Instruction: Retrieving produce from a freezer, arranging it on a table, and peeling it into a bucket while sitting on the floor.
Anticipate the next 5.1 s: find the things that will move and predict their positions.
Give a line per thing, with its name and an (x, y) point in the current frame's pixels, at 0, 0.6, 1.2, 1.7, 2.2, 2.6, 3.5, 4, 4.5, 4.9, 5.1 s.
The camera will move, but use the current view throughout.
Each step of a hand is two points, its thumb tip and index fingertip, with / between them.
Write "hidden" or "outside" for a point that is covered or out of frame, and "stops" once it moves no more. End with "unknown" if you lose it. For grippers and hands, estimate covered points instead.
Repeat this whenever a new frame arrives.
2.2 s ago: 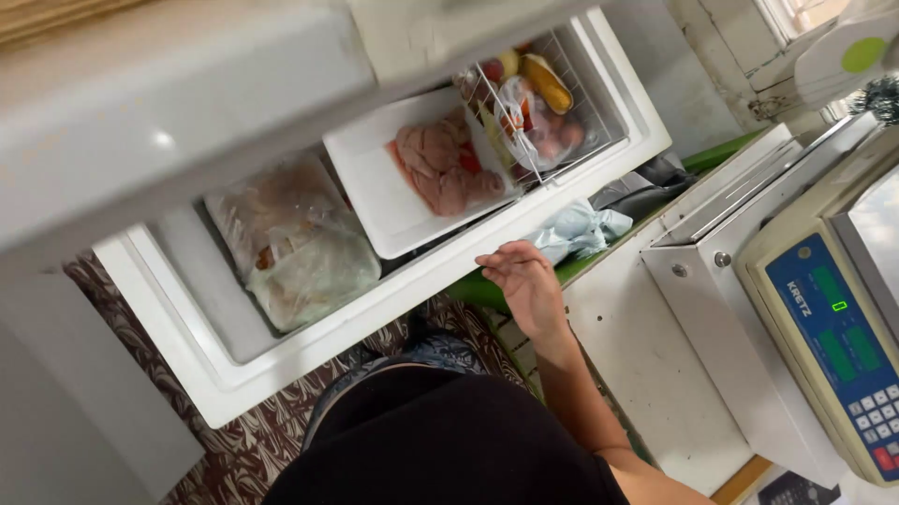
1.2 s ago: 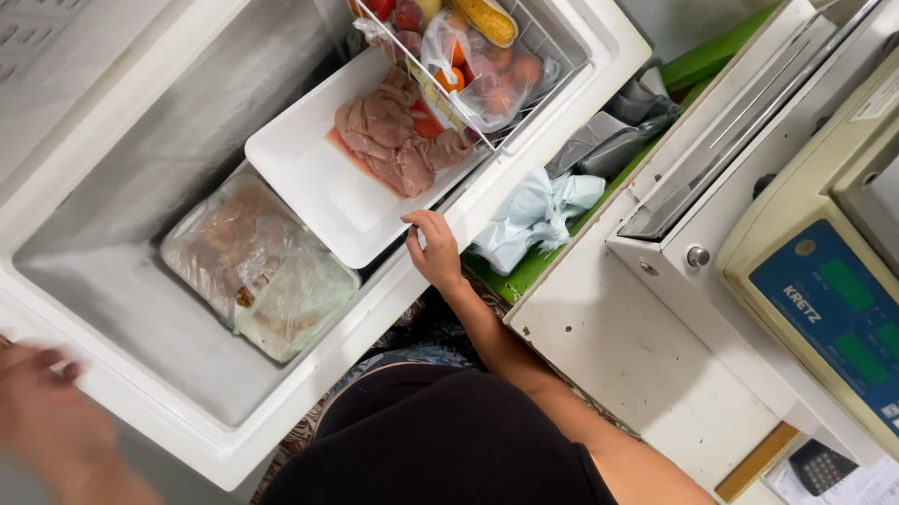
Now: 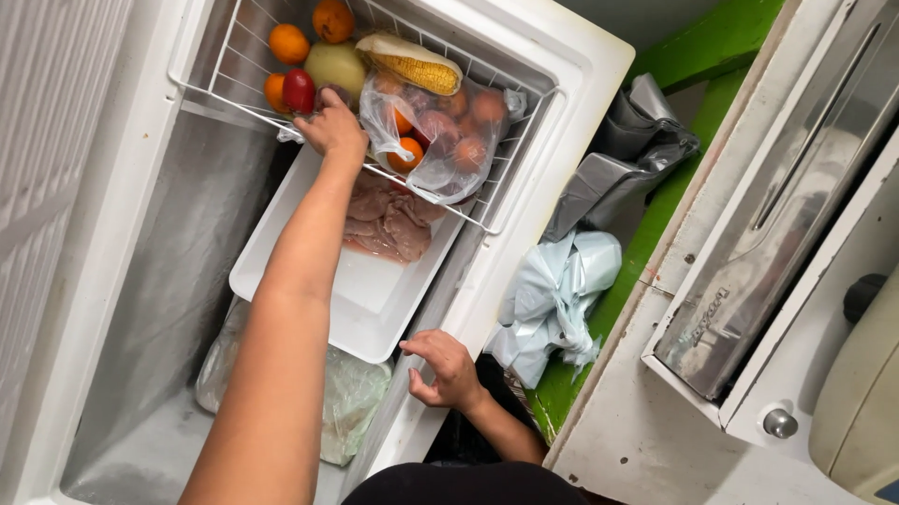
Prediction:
small pale fuzzy peach: (333, 101) (354, 133) (430, 323) (430, 323) (442, 320) (455, 319) (412, 369) stops
small dusky pink peach: hidden hidden (347, 134) (351, 144) (354, 154) (427, 317) (438, 342) stops
clear plastic bag of fruit: (435, 133) (435, 133) (435, 133) (435, 133) (435, 133) (435, 133) (454, 125) (435, 121) stops
left hand: (363, 134)/(327, 100) (335, 147)/(356, 115) (419, 302)/(422, 340) (363, 135)/(351, 105) (352, 169)/(357, 146) (407, 259)/(403, 240) (473, 95)/(455, 92) (462, 160)/(464, 160) (473, 200)/(437, 160) (479, 180)/(443, 161) (476, 181)/(449, 164)
right hand: (415, 368)/(402, 347) (414, 370)/(401, 349) (419, 339)/(429, 286) (413, 343)/(430, 299) (450, 336)/(427, 299) (463, 348)/(436, 304) (394, 386)/(412, 351) (392, 394)/(411, 354) (397, 387)/(407, 351) (399, 378)/(412, 353) (398, 379)/(412, 355)

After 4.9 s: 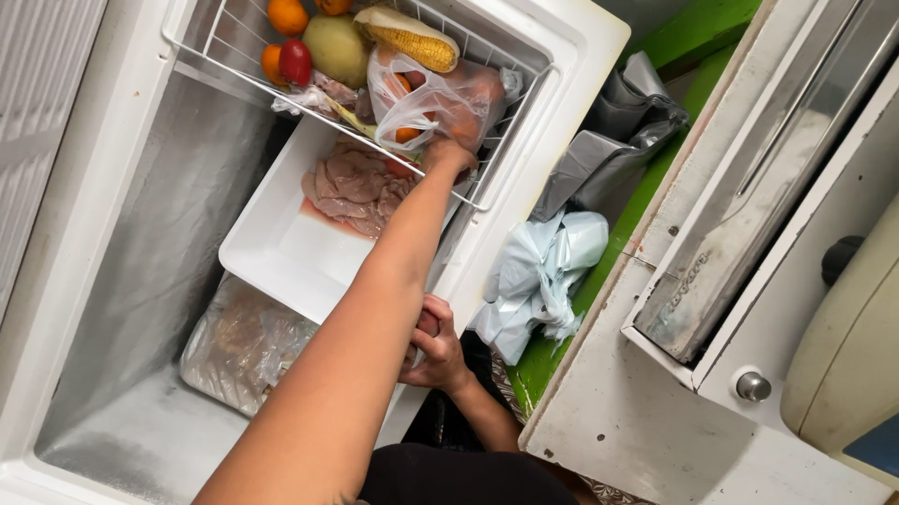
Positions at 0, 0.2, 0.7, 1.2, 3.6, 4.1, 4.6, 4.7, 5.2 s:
white chest freezer lid: (39, 133) (39, 133) (39, 133) (39, 133) hidden hidden hidden (169, 464) (322, 334)
small pale fuzzy peach: (397, 352) (396, 352) (396, 353) (454, 309) (584, 499) (590, 499) outside outside outside
small dusky pink peach: (427, 323) (426, 324) (424, 325) (425, 313) outside outside outside outside outside
large dark red peach: hidden hidden (449, 159) (360, 249) outside outside outside outside outside
left hand: (476, 168)/(442, 148) (473, 168)/(447, 151) (476, 158)/(447, 123) (374, 238)/(353, 206) unknown
right hand: (383, 356)/(398, 332) (382, 357)/(397, 334) (382, 363)/(396, 329) (471, 322)/(425, 287) (608, 499)/(555, 489) (615, 500)/(569, 492) outside outside outside

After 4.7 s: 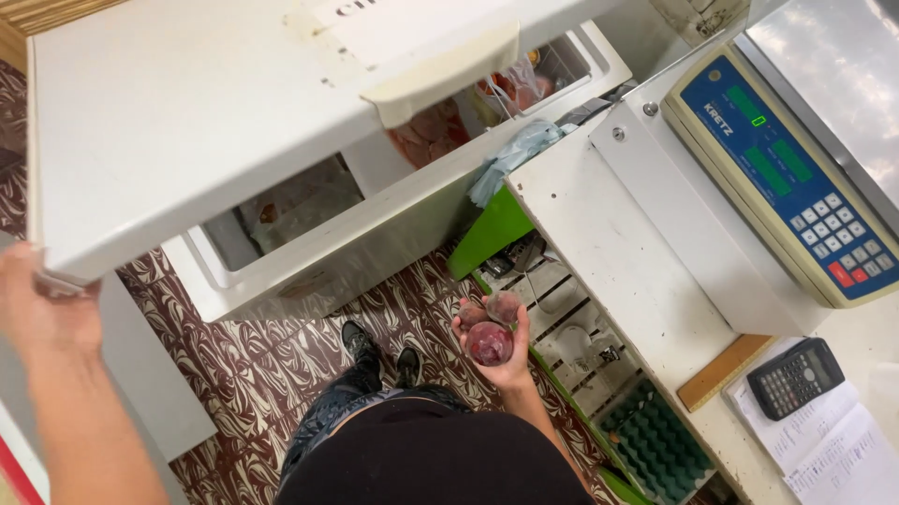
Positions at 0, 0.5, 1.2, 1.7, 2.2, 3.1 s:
white chest freezer lid: (267, 98) (370, 148) (357, 93) stops
small pale fuzzy peach: (503, 306) (404, 267) (57, 241) outside outside outside
small dusky pink peach: (472, 316) (373, 283) hidden hidden hidden outside
large dark red peach: (489, 344) (392, 315) (22, 285) outside outside outside
left hand: (39, 252)/(34, 244) (185, 298)/(184, 299) (17, 296)/outside outside outside outside
right hand: (520, 306)/(484, 302) (423, 261)/(381, 262) (50, 231)/(42, 255) outside outside outside

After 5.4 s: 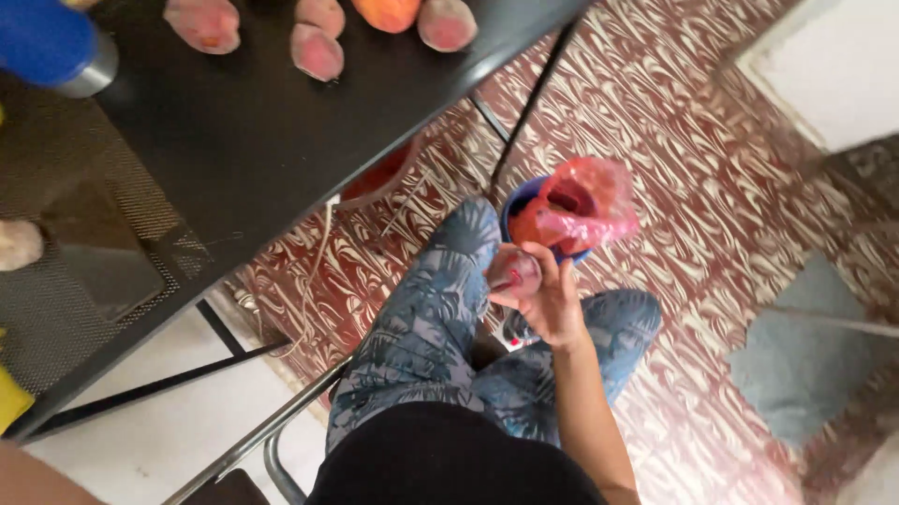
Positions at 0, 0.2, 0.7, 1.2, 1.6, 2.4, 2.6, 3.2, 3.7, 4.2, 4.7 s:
large dark red peach: (514, 274) (512, 305) (568, 269) (575, 197) (548, 158) (561, 231) (548, 231) (578, 202) (567, 206) (582, 197) (578, 204)
wooden-handled knife: hidden (437, 240) (623, 280) (649, 219) (558, 234) (614, 251) (607, 245) (608, 203) (596, 197) (588, 202) (571, 202)
red plastic bucket liner: (576, 205) (576, 205) (576, 205) (576, 205) (568, 215) (584, 225) (581, 227) (578, 220) stops
right hand: (571, 262)/(525, 244) (577, 296)/(525, 277) (614, 265)/(584, 259) (645, 211)/(624, 213) (541, 246)/(554, 240) (596, 255)/(596, 261) (594, 254)/(599, 259) (595, 215)/(600, 218) (566, 213)/(589, 215) (569, 212)/(580, 227) (573, 214)/(559, 241)

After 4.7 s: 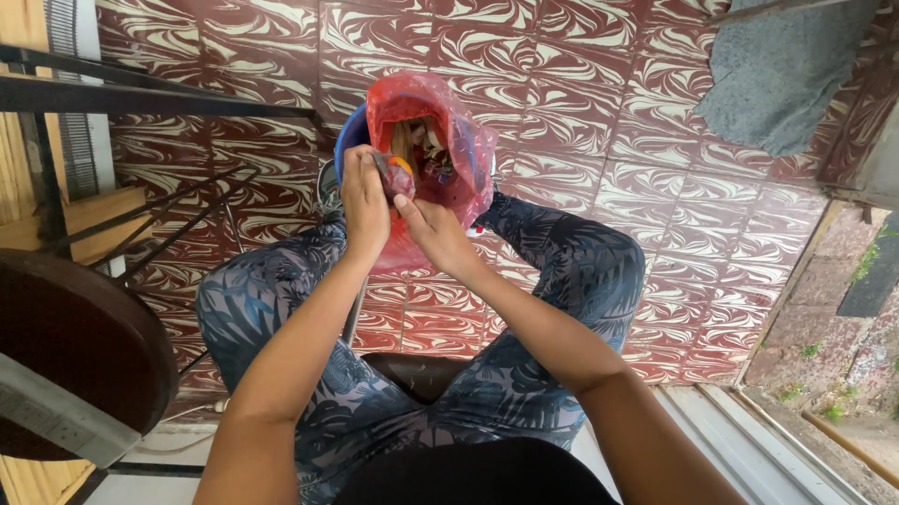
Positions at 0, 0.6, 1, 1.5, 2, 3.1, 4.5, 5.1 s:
large dark red peach: (393, 177) (388, 175) (396, 180) (393, 171) (403, 162) outside hidden hidden
wooden-handled knife: (385, 175) (424, 171) (423, 165) (434, 160) (439, 156) (416, 128) (402, 178) (400, 154)
small reddish peach: hidden hidden hidden hidden hidden outside (303, 265) (389, 190)
left hand: (362, 154)/(377, 151) (361, 147)/(382, 153) (374, 150)/(390, 152) (354, 152)/(384, 149) (372, 151)/(376, 136) outside (279, 238)/(303, 228) (377, 167)/(400, 166)
right hand: (398, 197)/(411, 233) (405, 203)/(427, 214) (392, 207)/(429, 204) (405, 199)/(438, 203) (413, 188)/(442, 198) (390, 151)/(423, 134) (393, 222)/(410, 213) (386, 211)/(420, 196)

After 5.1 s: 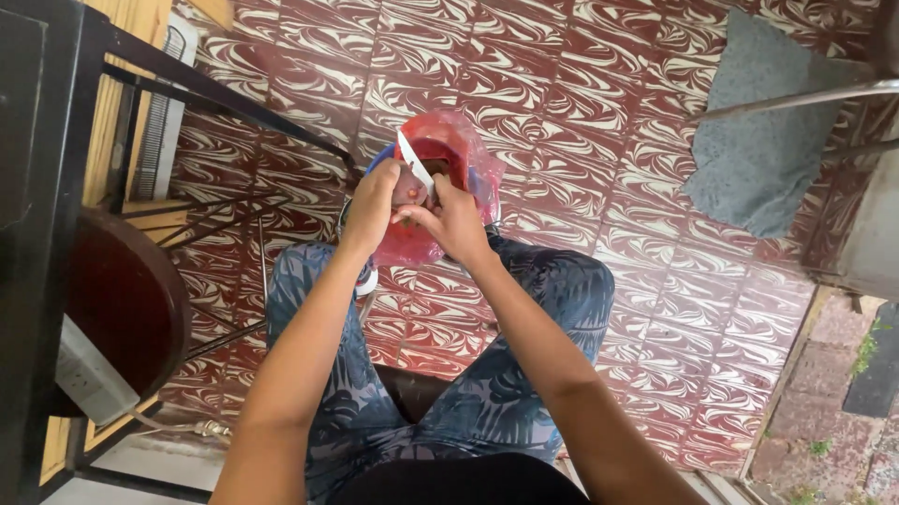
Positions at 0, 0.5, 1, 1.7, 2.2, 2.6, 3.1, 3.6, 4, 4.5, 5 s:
wooden-handled knife: (419, 168) (408, 167) (411, 171) (409, 180) (447, 172) (436, 177) (418, 182) (443, 163) (455, 150) (441, 151) (454, 141)
small reddish peach: (406, 188) (405, 185) (403, 180) (381, 177) (374, 199) (403, 187) (399, 191) (305, 219) outside outside outside
left hand: (399, 169)/(418, 176) (390, 168)/(407, 169) (401, 172)/(396, 160) (361, 167)/(372, 160) (350, 192)/(360, 180) (387, 196)/(383, 173) (407, 212)/(379, 174) (328, 240)/(271, 215) outside outside outside
right hand: (401, 213)/(431, 206) (406, 199)/(416, 213) (417, 190)/(419, 232) (415, 212)/(434, 233) (445, 192)/(469, 203) (413, 213)/(435, 211) (424, 200)/(430, 228) (445, 183)/(469, 192) (434, 180)/(469, 184) (425, 170)/(453, 176) (445, 163)/(462, 169)

